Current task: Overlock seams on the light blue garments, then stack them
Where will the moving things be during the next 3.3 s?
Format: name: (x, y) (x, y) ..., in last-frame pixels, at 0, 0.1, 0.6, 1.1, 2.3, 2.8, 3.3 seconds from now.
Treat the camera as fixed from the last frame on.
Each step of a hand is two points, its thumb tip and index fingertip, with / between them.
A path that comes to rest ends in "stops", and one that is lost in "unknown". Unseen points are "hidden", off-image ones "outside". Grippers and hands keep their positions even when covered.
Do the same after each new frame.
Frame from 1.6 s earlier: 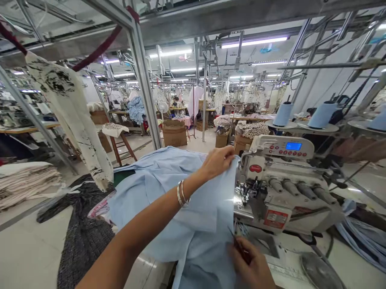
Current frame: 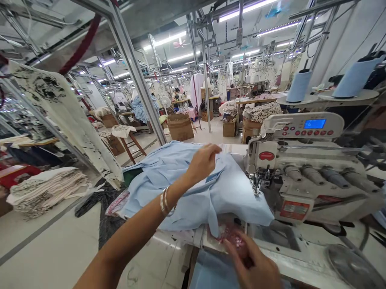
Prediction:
light blue garment: (196, 193) (192, 191) (185, 189) (203, 187) (195, 184) (193, 184) (198, 185)
left hand: (213, 156)/(222, 155) (206, 173)/(222, 175) (246, 204)/(256, 210) (268, 209)/(279, 212) (243, 195)/(242, 199) (244, 193)/(244, 197) (265, 209)/(264, 193)

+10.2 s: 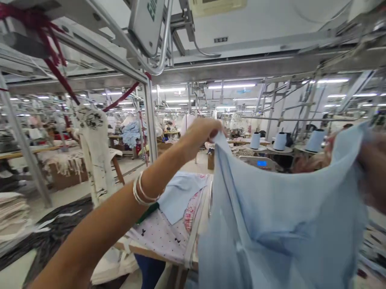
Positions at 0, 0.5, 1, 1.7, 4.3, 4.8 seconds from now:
light blue garment: (283, 221) (273, 268) outside outside outside hidden
left hand: (222, 130)/(222, 136) (271, 208)/(271, 208) (244, 239)/(244, 234) (226, 261)/(218, 270) outside (178, 262)/(183, 262)

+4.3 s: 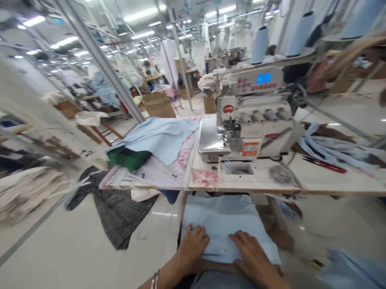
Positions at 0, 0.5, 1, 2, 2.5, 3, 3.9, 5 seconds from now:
light blue fabric panel: (162, 136) (162, 136) (154, 137) (147, 136) (147, 137) (147, 131) (115, 114) (154, 165)
left hand: (204, 248)/(206, 239) (173, 191)/(177, 190) (172, 155)/(169, 158) (162, 151)/(162, 153) (161, 150)/(159, 152) (131, 99)/(128, 101) outside (208, 155)/(207, 157)

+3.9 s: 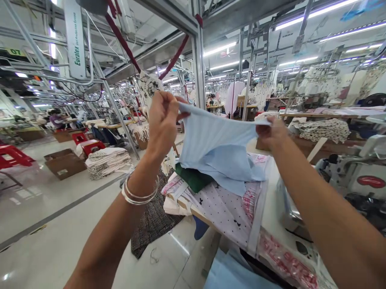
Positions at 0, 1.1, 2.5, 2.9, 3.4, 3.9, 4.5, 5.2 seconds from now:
light blue fabric panel: (214, 138) (238, 203) (251, 215) stops
light blue fabric panel: (232, 275) (232, 275) (232, 275) outside outside outside outside outside
left hand: (185, 97)/(180, 104) (330, 231)/(317, 229) (220, 251)/(217, 252) outside outside outside outside (218, 191)/(215, 194)
right hand: (269, 114)/(263, 116) (330, 272)/(318, 258) outside outside outside outside outside unknown

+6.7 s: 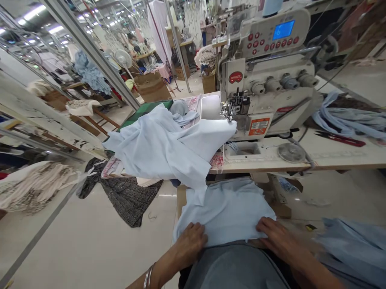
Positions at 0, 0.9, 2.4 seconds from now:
light blue fabric panel: (223, 213) (214, 174) (188, 143)
left hand: (197, 246)/(202, 245) (168, 128)/(170, 130) (222, 118)/(221, 122)
right hand: (261, 233)/(256, 231) (280, 156)/(281, 154) (222, 141)/(220, 144)

